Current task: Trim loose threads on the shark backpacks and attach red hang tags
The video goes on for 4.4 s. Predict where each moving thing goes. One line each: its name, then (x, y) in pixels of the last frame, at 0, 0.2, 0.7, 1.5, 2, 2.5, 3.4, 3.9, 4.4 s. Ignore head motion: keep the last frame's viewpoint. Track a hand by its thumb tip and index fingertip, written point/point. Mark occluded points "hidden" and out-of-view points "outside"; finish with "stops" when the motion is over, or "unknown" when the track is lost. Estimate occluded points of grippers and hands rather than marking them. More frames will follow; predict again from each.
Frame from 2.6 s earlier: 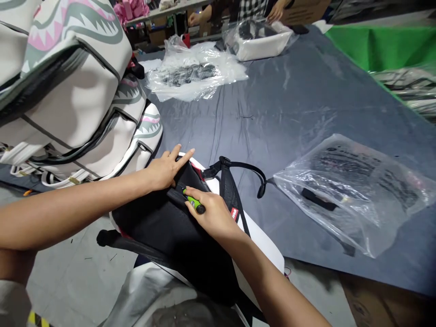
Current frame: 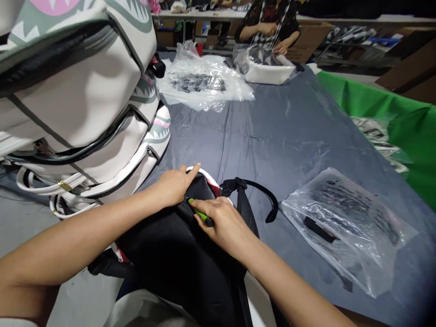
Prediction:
green thread trimmer pen: (201, 214) (196, 219) (204, 214) (197, 216) hidden hidden (203, 220) (197, 219) (222, 222)
white shark backpack with black back: (187, 259) (173, 245) (186, 264) (183, 232) (206, 186) (189, 208) (174, 263) (170, 250) (188, 235)

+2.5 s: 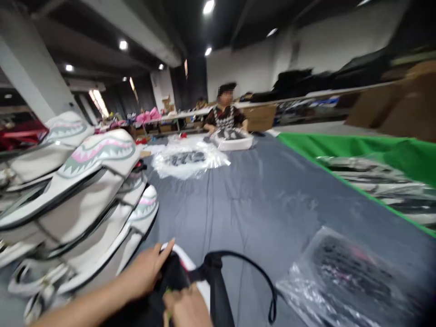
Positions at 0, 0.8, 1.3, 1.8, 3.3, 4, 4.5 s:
green thread trimmer pen: hidden (167, 314) (162, 313) (173, 315) outside outside (156, 179)
white shark backpack with black back: (163, 295) outside outside outside outside outside (172, 301)
black tag with pink logo: hidden hidden hidden hidden hidden outside (149, 197)
left hand: (154, 271)/(174, 238) (154, 269)/(170, 242) (158, 266)/(171, 240) (157, 262)/(173, 238) (158, 285)/(173, 240) (163, 267)/(165, 236) (146, 274)/(152, 249)

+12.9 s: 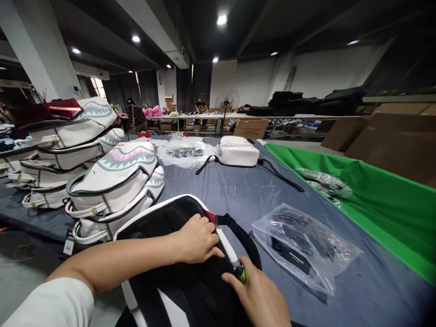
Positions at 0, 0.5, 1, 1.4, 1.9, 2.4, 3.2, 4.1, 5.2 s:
green thread trimmer pen: (240, 272) (233, 263) (237, 250) (238, 248) (231, 240) (229, 230) (229, 228) (225, 221) (230, 241)
white shark backpack with black back: (184, 268) (186, 270) (175, 257) (172, 251) (171, 243) (175, 239) (172, 236) (174, 236) (178, 247)
left hand: (221, 261)/(208, 247) (194, 233)/(186, 230) (212, 250)/(206, 244) (211, 249)/(208, 247) (210, 246)/(208, 246) (211, 245)/(209, 244) (212, 247)/(210, 244) (213, 247)/(211, 242) (195, 236)/(191, 223)
right hand: (229, 275)/(235, 268) (228, 265)/(230, 266) (227, 245)/(228, 240) (224, 240)/(226, 245) (217, 236)/(220, 240) (213, 233)/(218, 238) (215, 229)/(221, 236) (213, 226)/(221, 230) (216, 237)/(215, 227)

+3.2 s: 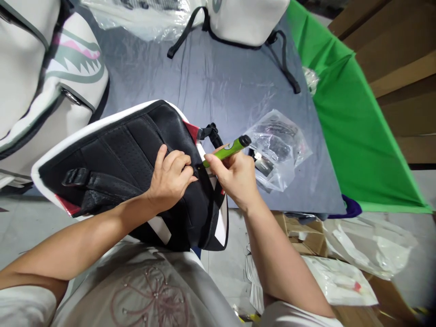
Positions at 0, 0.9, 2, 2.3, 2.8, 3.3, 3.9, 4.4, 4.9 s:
green thread trimmer pen: (225, 152) (221, 141) (227, 175) (166, 219) (144, 237) (165, 163) (161, 148) (172, 158) (167, 169)
white shark backpack with black back: (133, 173) (137, 172) (144, 189) (100, 222) (121, 241) (133, 221) (135, 211) (136, 200) (134, 206)
left hand: (195, 176)/(191, 173) (195, 175)/(192, 169) (171, 171)/(161, 152) (132, 214)/(109, 204) (138, 168)/(158, 122) (142, 160)/(156, 111) (143, 161)/(161, 118) (147, 165)/(162, 115) (148, 161)/(159, 118)
right hand: (203, 156)/(208, 162) (199, 151)/(210, 155) (206, 172)/(204, 155) (159, 204)/(145, 202) (139, 222)/(119, 224) (149, 170)/(162, 148) (151, 164)/(161, 141) (162, 161)/(168, 145) (152, 171)/(150, 165)

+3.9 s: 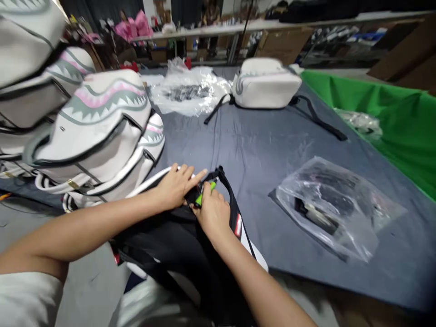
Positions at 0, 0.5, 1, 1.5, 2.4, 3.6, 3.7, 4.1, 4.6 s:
green thread trimmer pen: (204, 194) (215, 204) (213, 212) (212, 215) (204, 217) (205, 217) (202, 215) stops
white shark backpack with black back: (181, 250) (183, 238) (180, 244) (184, 242) (178, 235) (175, 231) stops
left hand: (189, 204)/(207, 173) (192, 208)/(208, 171) (193, 204)/(205, 172) (192, 201)/(204, 174) (191, 193)/(204, 174) (193, 190)/(203, 174) stops
right hand: (195, 207)/(205, 188) (207, 206)/(211, 193) (202, 213)/(198, 207) (207, 217)/(195, 209) (203, 216)/(197, 217) (198, 216)/(189, 209) (199, 217)/(188, 209) (199, 216)/(188, 211) (200, 214)/(191, 214)

